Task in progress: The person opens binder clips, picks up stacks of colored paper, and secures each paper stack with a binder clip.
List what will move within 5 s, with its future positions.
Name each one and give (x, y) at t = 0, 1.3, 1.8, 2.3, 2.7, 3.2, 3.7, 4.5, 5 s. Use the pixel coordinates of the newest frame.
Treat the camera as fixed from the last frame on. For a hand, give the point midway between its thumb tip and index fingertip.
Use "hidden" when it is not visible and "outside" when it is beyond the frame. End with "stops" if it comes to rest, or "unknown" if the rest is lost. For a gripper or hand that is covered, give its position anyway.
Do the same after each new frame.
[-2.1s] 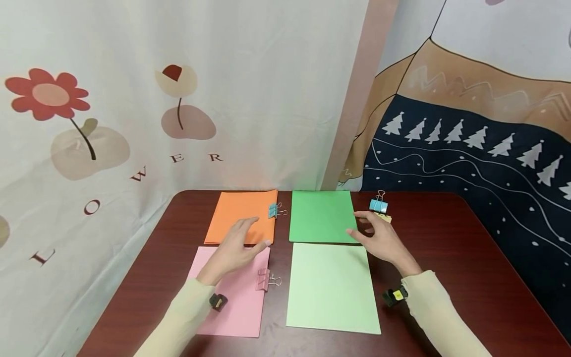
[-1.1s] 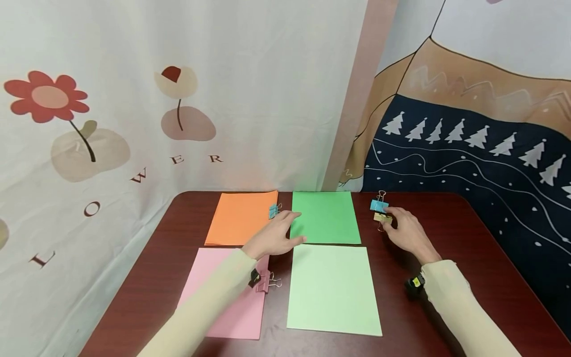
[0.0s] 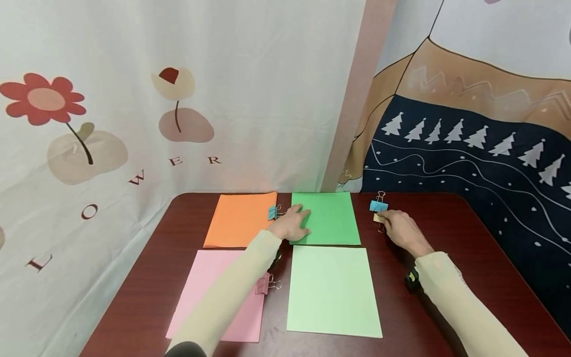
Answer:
right hand: (374, 218) (380, 218) (378, 221) (380, 222) (381, 221) (381, 219) (379, 220) (383, 217) (388, 210)

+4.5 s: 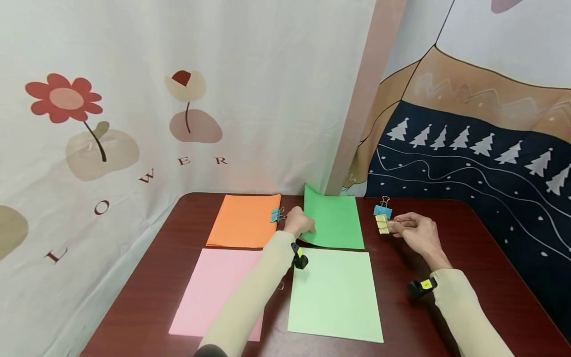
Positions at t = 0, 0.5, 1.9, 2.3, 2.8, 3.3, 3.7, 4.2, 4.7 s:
yellow binder clip: (383, 224) (387, 216) (371, 213) (367, 215) (364, 216) (363, 216) (364, 215) (362, 214) (358, 210)
left hand: (304, 225) (299, 217) (287, 219) (286, 221) (289, 222) (289, 224) (292, 224) (293, 227) (293, 222)
right hand: (386, 221) (391, 214) (375, 214) (371, 215) (367, 216) (365, 215) (366, 212) (364, 210) (361, 205)

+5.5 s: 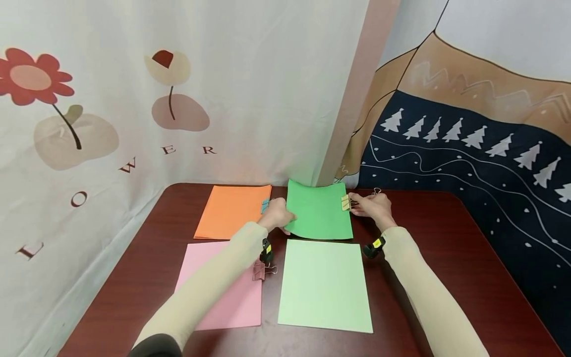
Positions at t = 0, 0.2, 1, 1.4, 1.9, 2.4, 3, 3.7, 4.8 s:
blue binder clip: (377, 191) (377, 191) (377, 191) (377, 191) (376, 205) (375, 204) (377, 207) (378, 207) (376, 213)
left hand: (287, 218) (286, 221) (281, 224) (282, 221) (298, 247) (305, 277) (299, 283) (292, 276) (292, 286)
right hand: (348, 197) (348, 200) (351, 204) (361, 194) (371, 189) (369, 190) (375, 196) (377, 195) (377, 204)

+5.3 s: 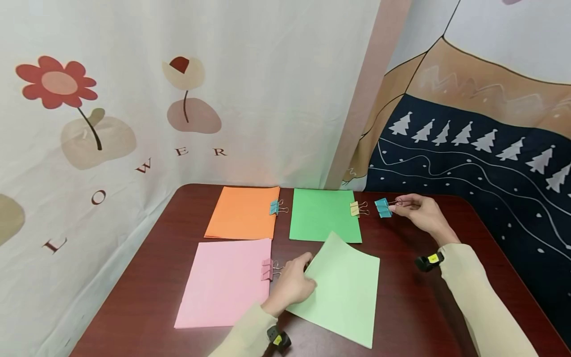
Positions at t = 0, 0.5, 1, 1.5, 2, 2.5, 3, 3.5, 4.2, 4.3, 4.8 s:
pale green paper stack: (339, 288) (332, 271) (322, 245) (317, 230) (316, 227) (315, 226) (317, 229) (318, 229) (322, 243) (323, 246) (328, 276)
blue binder clip: (383, 208) (385, 208) (384, 208) (377, 216) (371, 220) (363, 224) (358, 224) (355, 224) (358, 237) (359, 240) (363, 266)
left hand: (305, 273) (301, 252) (292, 230) (287, 222) (286, 223) (286, 223) (288, 226) (289, 225) (289, 234) (288, 237) (288, 270)
right hand: (388, 203) (392, 204) (391, 204) (383, 214) (378, 218) (370, 222) (365, 223) (360, 222) (365, 233) (365, 238) (368, 263)

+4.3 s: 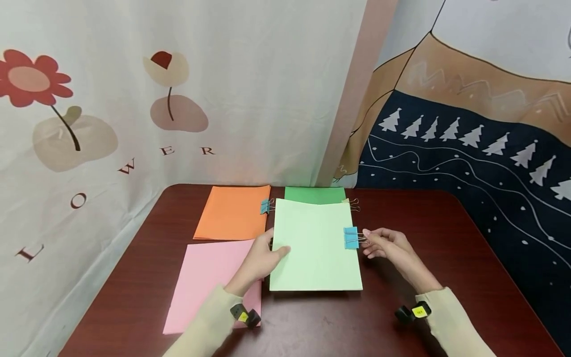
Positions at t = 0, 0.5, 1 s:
pale green paper stack: (315, 245) (320, 275) (321, 283)
blue binder clip: (351, 238) (355, 264) (356, 274)
left hand: (279, 237) (280, 270) (278, 282)
right hand: (357, 235) (360, 261) (361, 272)

